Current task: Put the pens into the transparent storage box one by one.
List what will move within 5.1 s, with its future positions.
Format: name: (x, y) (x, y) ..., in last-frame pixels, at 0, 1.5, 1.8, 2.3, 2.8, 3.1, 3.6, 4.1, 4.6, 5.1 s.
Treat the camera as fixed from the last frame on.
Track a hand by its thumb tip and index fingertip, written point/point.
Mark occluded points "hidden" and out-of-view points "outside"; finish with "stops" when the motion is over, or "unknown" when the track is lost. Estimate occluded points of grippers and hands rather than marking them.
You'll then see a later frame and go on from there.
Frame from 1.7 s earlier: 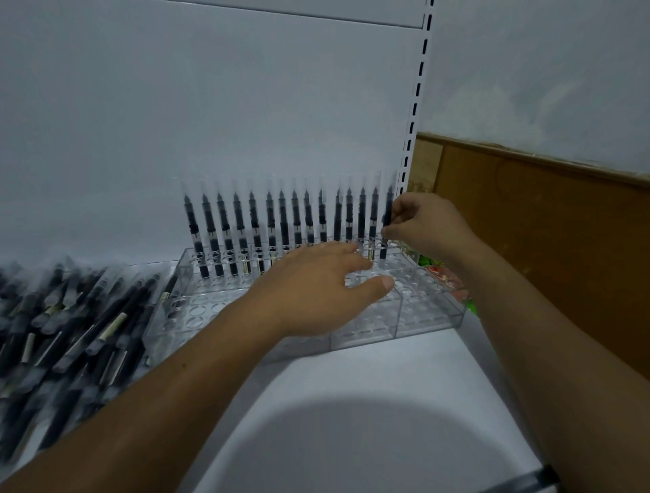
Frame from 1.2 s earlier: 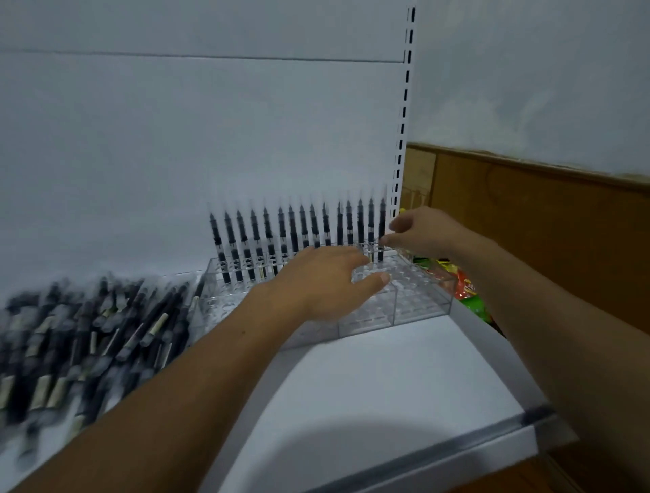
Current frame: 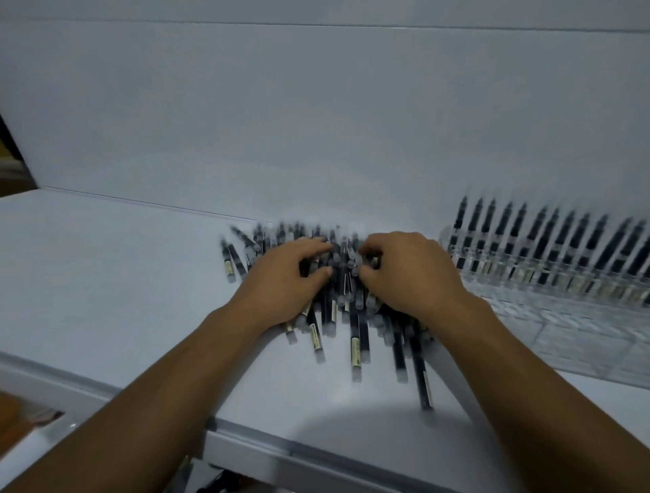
black pen with clear cap: hidden (392, 220) (535, 199) outside outside outside outside outside stops
black pen with clear cap: hidden (368, 173) (457, 171) (599, 234) (608, 236) (610, 237) (611, 238) (625, 214) (523, 189) (490, 173)
black pen with clear cap: hidden (348, 183) (427, 185) (555, 254) (559, 255) (557, 258) (558, 261) (580, 227) (491, 196) (426, 187)
left hand: (331, 266)/(334, 237) (356, 194)/(367, 195) (441, 179)/(456, 175) (605, 222)/(615, 229) (607, 232)/(615, 238) (608, 233)/(615, 239) (607, 234)/(614, 240) (617, 214)/(630, 216) (513, 193)/(533, 193) (441, 181)/(454, 172)
right hand: (361, 257)/(359, 253) (393, 194)/(402, 178) (527, 180)/(535, 165) outside outside outside outside outside (543, 177)/(537, 185) (517, 148)/(519, 158)

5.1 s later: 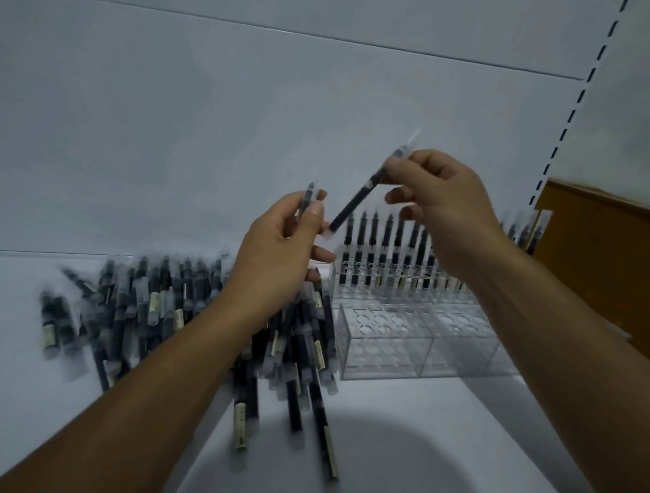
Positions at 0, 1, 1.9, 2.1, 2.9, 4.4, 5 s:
black pen with clear cap: (368, 188) (348, 253) (348, 253) (348, 253) hidden hidden hidden
black pen with clear cap: (305, 205) (331, 210) (378, 221) (362, 247) hidden hidden hidden
black pen with clear cap: hidden hidden hidden hidden (277, 299) (376, 199) (392, 213)
black pen with clear cap: hidden hidden hidden hidden (257, 236) (269, 190) (296, 199)
left hand: (319, 198)/(333, 188) (334, 217)/(339, 217) (332, 298)/(335, 281) (328, 301)/(330, 287) (268, 247)/(274, 208) (270, 179)/(288, 184) (296, 196)/(316, 202)
right hand: (388, 162)/(391, 172) (355, 213)/(357, 215) (382, 187)/(390, 191) (359, 225)/(370, 230) (273, 299)/(288, 291) (385, 167)/(401, 150) (391, 191)/(406, 179)

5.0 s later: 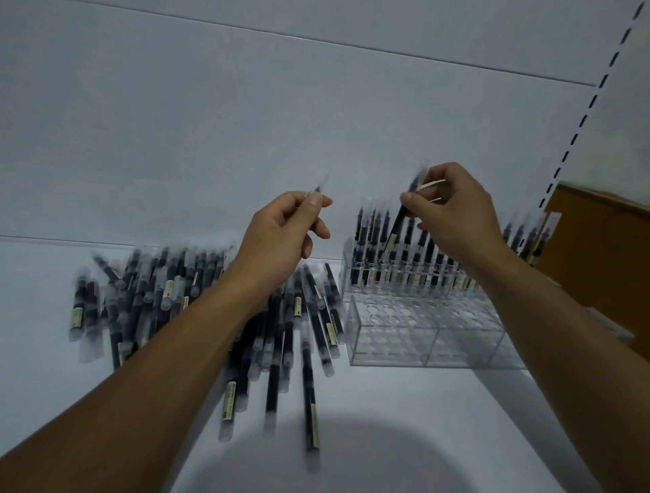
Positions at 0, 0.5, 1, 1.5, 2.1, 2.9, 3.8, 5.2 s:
black pen with clear cap: (403, 211) (385, 245) hidden hidden hidden hidden hidden hidden
black pen with clear cap: (314, 196) (329, 208) (355, 223) (420, 214) (399, 247) hidden hidden hidden
black pen with clear cap: hidden hidden hidden hidden hidden hidden (291, 280) (440, 219)
black pen with clear cap: hidden hidden hidden hidden hidden hidden (228, 257) (331, 224)
left hand: (314, 193)/(331, 199) (331, 215)/(344, 213) (358, 235)/(370, 231) (334, 287)/(326, 273) (325, 266)/(319, 254) (251, 269)/(227, 254) (260, 268)/(233, 255) (378, 230)/(364, 200)
right hand: (403, 191)/(417, 179) (378, 232)/(393, 230) (368, 212)/(365, 219) (432, 178)/(435, 186) (395, 235)/(415, 250) (249, 295)/(257, 288) (277, 233)/(283, 221) (454, 191)/(464, 189)

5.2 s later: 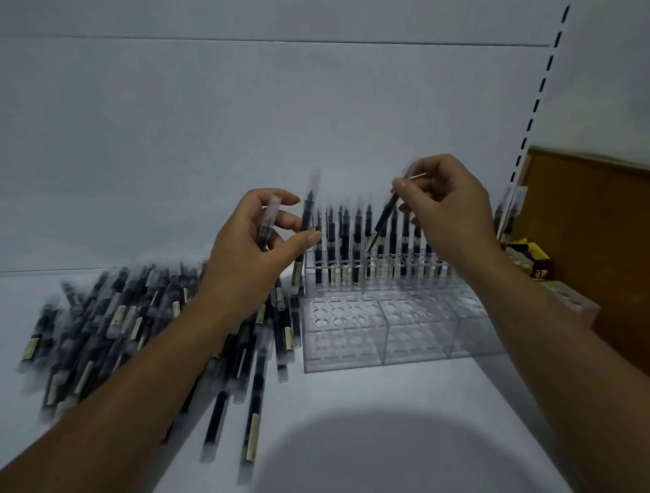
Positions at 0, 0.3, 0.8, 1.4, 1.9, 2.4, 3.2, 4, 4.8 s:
black pen with clear cap: (388, 208) (372, 243) hidden hidden hidden hidden hidden hidden hidden
black pen with clear cap: (304, 232) (312, 239) (329, 236) (410, 206) (400, 216) (391, 241) hidden hidden hidden
black pen with clear cap: (265, 229) (276, 238) (290, 241) (278, 226) (302, 234) (329, 238) (425, 209) (401, 232) (399, 240)
left hand: (314, 229)/(298, 199) (325, 242)/(308, 211) (335, 254)/(323, 219) (303, 202)/(314, 185) (322, 231)/(328, 193) (339, 248)/(339, 228) (354, 280)/(349, 257) (351, 280)/(354, 267) (346, 280)/(350, 266)
right hand: (398, 178)/(408, 175) (369, 216)/(376, 213) (335, 233)/(336, 227) (419, 175)/(430, 179) (405, 177)/(416, 184) (384, 218)/(399, 219) (459, 153)/(470, 157) (398, 184)/(412, 190) (395, 197)/(409, 202)

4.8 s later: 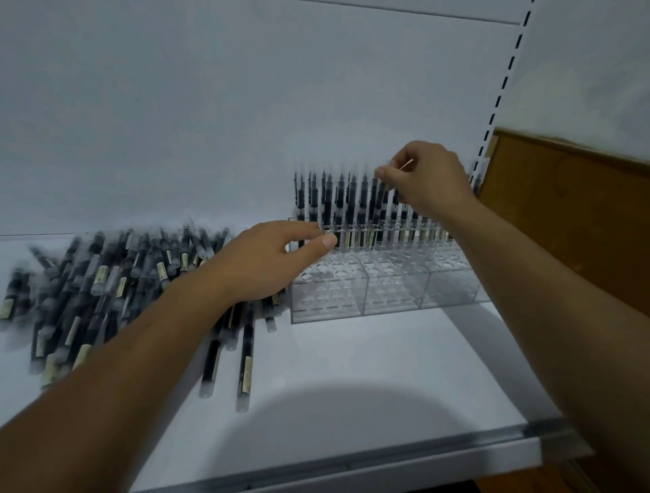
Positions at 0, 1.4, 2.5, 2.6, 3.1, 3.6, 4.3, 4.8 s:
black pen with clear cap: hidden hidden (175, 208) (180, 207) (186, 183) (383, 145) (403, 175) (389, 206)
black pen with clear cap: hidden hidden (119, 203) (118, 192) (123, 116) (296, 109) (381, 165) (379, 170)
black pen with clear cap: hidden hidden hidden hidden (146, 186) (307, 141) (385, 187) (384, 191)
left hand: (331, 236)/(333, 228) (125, 255)/(92, 248) (129, 207)/(134, 221) (132, 193)/(139, 203) (140, 127)/(155, 133) (302, 122)/(317, 126) (381, 179)/(392, 179) (382, 181)/(390, 183)
right hand: (375, 163)/(388, 169) (136, 275)/(158, 271) (169, 238)/(167, 237) (170, 234)/(170, 226) (178, 209)/(181, 204) (384, 135)/(374, 151) (399, 172)/(404, 169) (382, 206)/(391, 204)

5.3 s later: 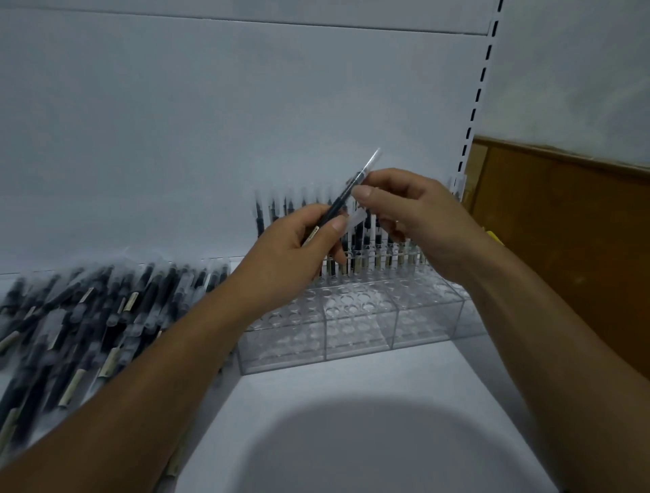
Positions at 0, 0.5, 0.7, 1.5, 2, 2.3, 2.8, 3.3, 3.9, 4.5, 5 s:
black pen with clear cap: (339, 201) (402, 187) (390, 198) (369, 247) hidden hidden hidden hidden hidden hidden hidden
black pen with clear cap: (349, 223) (344, 227) (343, 228) (347, 216) (413, 192) (395, 214) (383, 230) hidden hidden hidden hidden
black pen with clear cap: hidden hidden hidden hidden hidden hidden hidden hidden outside (14, 319) (12, 291)
black pen with clear cap: hidden hidden hidden hidden hidden hidden hidden hidden hidden (72, 323) (83, 286)
left hand: (344, 216)/(354, 221) (341, 238)/(351, 226) (344, 241)/(354, 222) (345, 228)/(348, 227) (363, 266)/(361, 255) (364, 266)/(362, 259) (364, 265)/(361, 265) (252, 257)/(257, 248) (1, 360)/(11, 328) (20, 325)/(10, 316) (16, 275)/(4, 256)
right hand: (358, 192)/(351, 196) (410, 164)/(413, 170) (391, 177)/(400, 182) (353, 220)/(348, 217) (439, 149)/(441, 159) (397, 177)/(405, 182) (374, 199)/(388, 207) (284, 220)/(296, 228) (30, 366)/(66, 318) (86, 321)/(89, 316) (92, 293)/(84, 283)

